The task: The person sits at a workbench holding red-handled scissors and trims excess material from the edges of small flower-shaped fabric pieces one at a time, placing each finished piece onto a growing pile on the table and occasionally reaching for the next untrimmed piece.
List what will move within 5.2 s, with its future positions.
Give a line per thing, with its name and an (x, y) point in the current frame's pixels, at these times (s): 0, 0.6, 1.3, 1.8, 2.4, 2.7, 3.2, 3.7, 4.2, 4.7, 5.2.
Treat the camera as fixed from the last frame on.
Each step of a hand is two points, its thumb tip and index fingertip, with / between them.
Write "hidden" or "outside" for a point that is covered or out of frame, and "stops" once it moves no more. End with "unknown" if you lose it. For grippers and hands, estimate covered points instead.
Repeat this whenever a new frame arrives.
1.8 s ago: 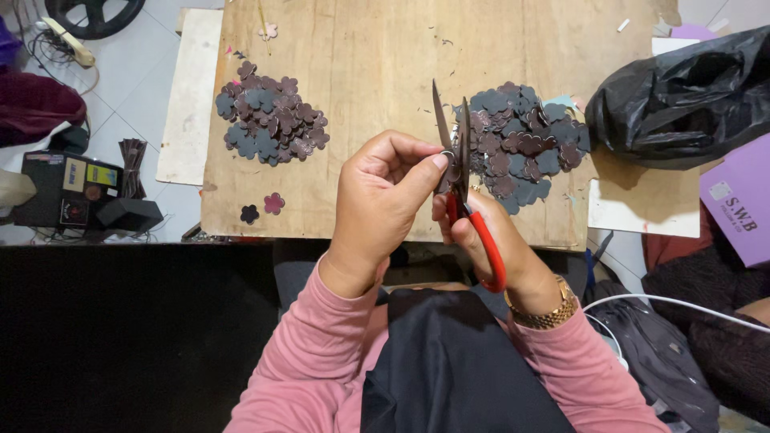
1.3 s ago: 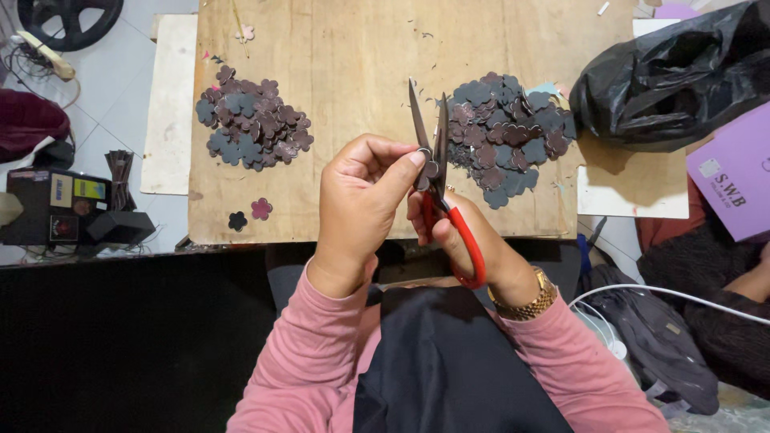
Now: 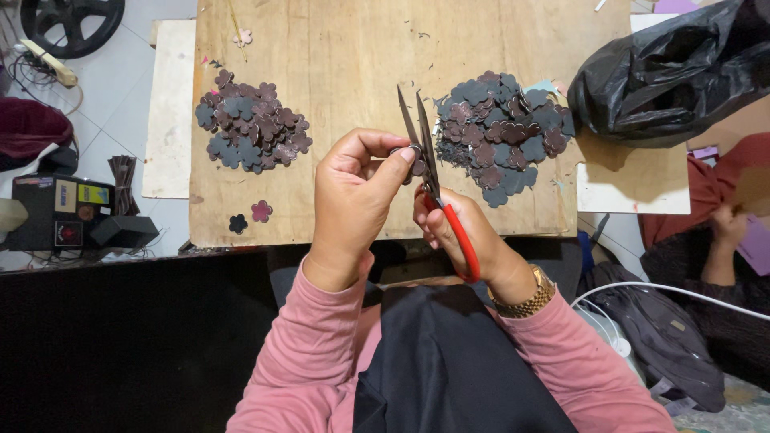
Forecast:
red-handled scissors: (433, 189) (431, 191) (427, 195) (426, 197) (459, 163) (470, 160) (481, 160) (483, 160) (494, 172) (543, 165) (542, 164)
brown flower-shaped fabric piece: (413, 161) (403, 160) (387, 154) (386, 151) (389, 154) (392, 148) (406, 146) hidden hidden hidden hidden
left hand: (407, 153)/(404, 143) (401, 154)/(396, 141) (388, 148)/(373, 122) (385, 146)/(370, 124) (379, 146)/(378, 111) (346, 136)/(375, 99) (395, 138)/(391, 117) (313, 125)/(257, 113) (405, 177)/(356, 139) (475, 144)/(449, 104) (478, 142)/(468, 122)
right hand: (436, 214)/(416, 217) (432, 216)/(419, 223) (425, 219)/(425, 233) (422, 220)/(423, 232) (456, 175)/(440, 194) (478, 155)/(449, 183) (481, 150)/(454, 174) (477, 148)/(452, 171) (475, 165)/(463, 179) (528, 155)/(511, 168) (521, 157)/(508, 169)

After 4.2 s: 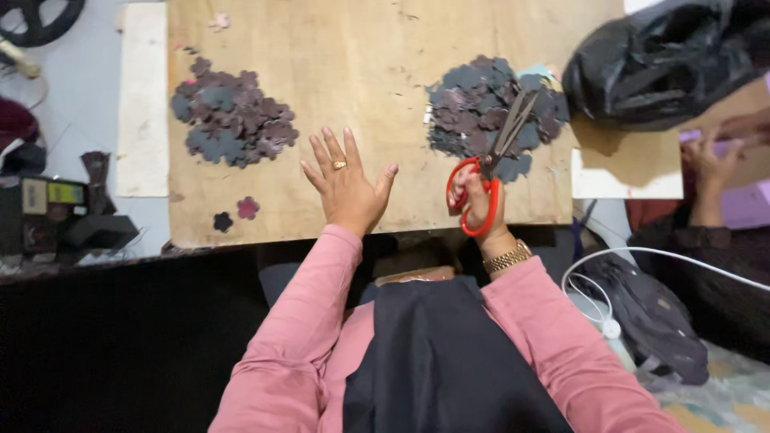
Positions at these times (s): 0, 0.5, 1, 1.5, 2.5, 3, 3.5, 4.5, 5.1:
red-handled scissors: (490, 161) (539, 153) (538, 152) (536, 151) (520, 159) (531, 154) (537, 154) (540, 155) (543, 131)
brown flower-shaped fabric piece: hidden hidden hidden hidden hidden hidden (454, 114) (434, 119) (466, 134)
left hand: (396, 167)/(344, 129) (468, 132)/(441, 91) (471, 130)/(461, 109) (472, 125)/(457, 101) (462, 125)/(449, 104) (466, 128)/(464, 118) (454, 116)/(453, 96) (439, 117)/(441, 105) (456, 132)/(463, 121)
right hand: (470, 154)/(458, 169) (525, 142)/(507, 156) (517, 145)/(503, 157) (509, 143)/(502, 156) (488, 152)/(487, 160) (499, 147)/(495, 159) (508, 143)/(502, 159) (508, 144)/(502, 158) (484, 139)/(488, 147)

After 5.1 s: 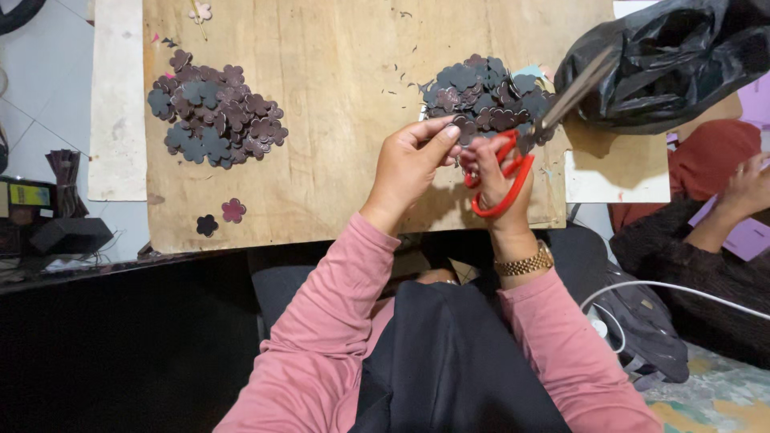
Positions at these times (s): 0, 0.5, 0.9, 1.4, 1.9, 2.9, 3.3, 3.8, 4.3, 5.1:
red-handled scissors: (538, 132) (552, 113) (546, 152) (470, 189) (468, 192) (469, 185) (473, 183) (471, 186) (473, 183) (463, 202)
brown flower-shaped fabric piece: (461, 135) (469, 131) (456, 132) (463, 140) (461, 139) (461, 139) (465, 136) (468, 140) (469, 141) (449, 150)
left hand: (451, 133)/(456, 121) (449, 147)/(451, 122) (444, 139)/(442, 129) (450, 148)/(445, 123) (452, 149)/(431, 111) (456, 148)/(433, 110) (459, 146)/(449, 135) (462, 152)/(461, 156) (463, 155)/(464, 159) (437, 165)/(434, 169)
right hand: (479, 140)/(482, 148) (484, 131)/(498, 129) (485, 175)/(488, 172) (451, 236)/(433, 191) (450, 240)/(431, 196) (470, 229)/(445, 216) (478, 225)/(440, 205) (484, 233)/(434, 209) (481, 230)/(441, 210) (477, 245)/(436, 222)

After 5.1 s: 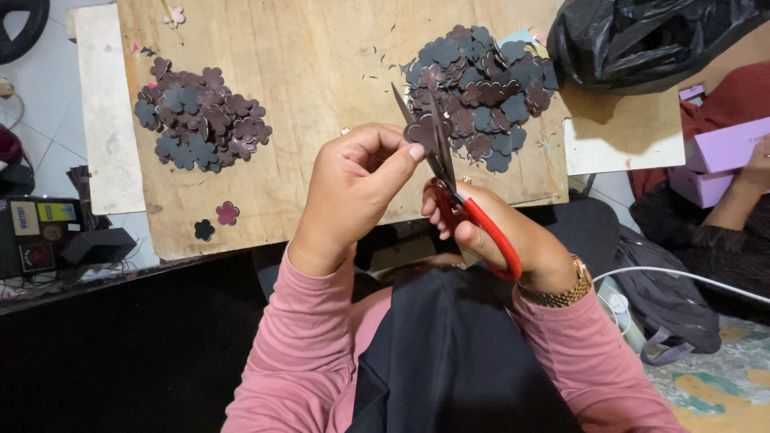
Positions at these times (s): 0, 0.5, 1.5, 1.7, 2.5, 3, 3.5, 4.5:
red-handled scissors: (448, 186) (448, 188) (447, 183) (444, 182) (508, 118) (573, 99) (464, 162) (445, 180)
brown flower-shaped fabric piece: (427, 133) (427, 139) (430, 134) (429, 135) (428, 139) (420, 129) (412, 130) (429, 135)
left hand: (416, 151)/(414, 155) (416, 155)/(415, 159) (419, 148)/(415, 147) (414, 135)/(406, 131) (420, 145)/(412, 135) (409, 135)/(406, 125) (408, 138)/(405, 106) (416, 145)/(401, 135)
right hand: (460, 232)/(424, 209) (463, 229)/(433, 218) (462, 219)/(434, 218) (456, 226)/(433, 214) (442, 158)/(461, 131) (487, 139)/(500, 128) (434, 212)/(431, 178) (425, 228)/(424, 203)

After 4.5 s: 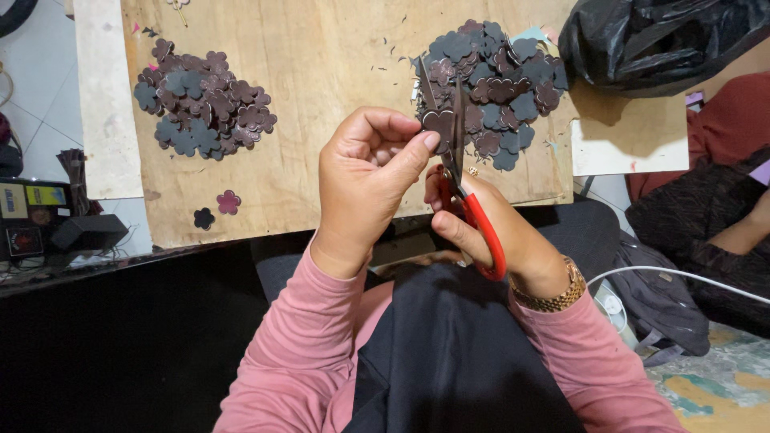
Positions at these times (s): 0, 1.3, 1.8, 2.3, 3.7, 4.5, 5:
red-handled scissors: (455, 176) (459, 167) (451, 181) (448, 184) (454, 183) (507, 124) (531, 101)
brown flower-shaped fabric piece: (442, 130) (450, 116) (436, 126) (434, 134) (437, 128) (442, 134) (427, 123)
left hand: (428, 139)/(413, 129) (438, 141)/(442, 141) (420, 141)/(420, 146) (420, 148)/(418, 152) (429, 142)/(430, 143) (435, 144)/(434, 145) (418, 131)/(419, 128)
right hand: (434, 224)/(432, 198) (467, 202)/(439, 207) (459, 225)/(429, 209) (459, 232)/(430, 209) (452, 229)/(438, 212) (454, 148)/(449, 135) (471, 124)/(471, 123)

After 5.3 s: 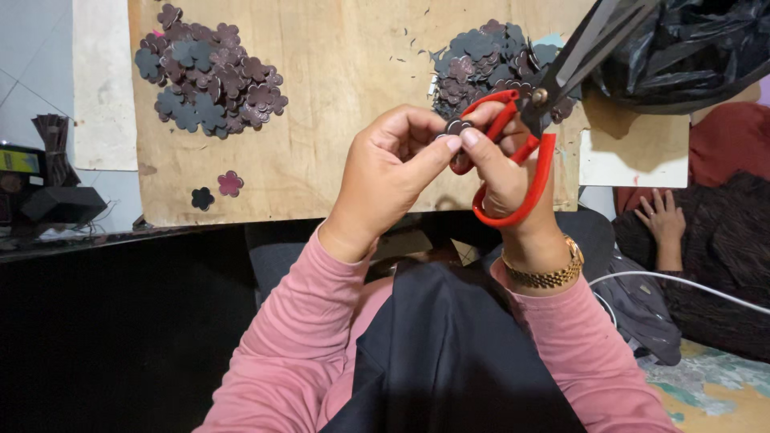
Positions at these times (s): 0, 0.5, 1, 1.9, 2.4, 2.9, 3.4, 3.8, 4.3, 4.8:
red-handled scissors: (539, 101) (499, 142) (459, 173) (461, 173) (460, 172) (464, 171) (457, 179) (454, 180) (454, 180) (469, 177)
brown flower-shaped fabric piece: (457, 132) (445, 111) (452, 119) (455, 121) (449, 123) (458, 117) (448, 128) (445, 134) (444, 132) (442, 113)
left hand: (453, 144)/(451, 135) (432, 124)/(436, 113) (439, 132)/(435, 113) (444, 132)/(435, 118) (439, 133)/(433, 118) (449, 136)/(447, 138) (436, 141)/(432, 147) (432, 145)/(429, 149) (436, 145)/(433, 149) (437, 136)/(440, 136)
right hand: (473, 136)/(476, 124) (456, 177)/(456, 157) (430, 211)/(425, 184) (464, 198)/(432, 192) (459, 198)/(439, 203) (464, 193)/(440, 201) (462, 209)/(437, 206) (460, 213)/(440, 214) (462, 203)/(439, 218) (472, 200)/(448, 205)

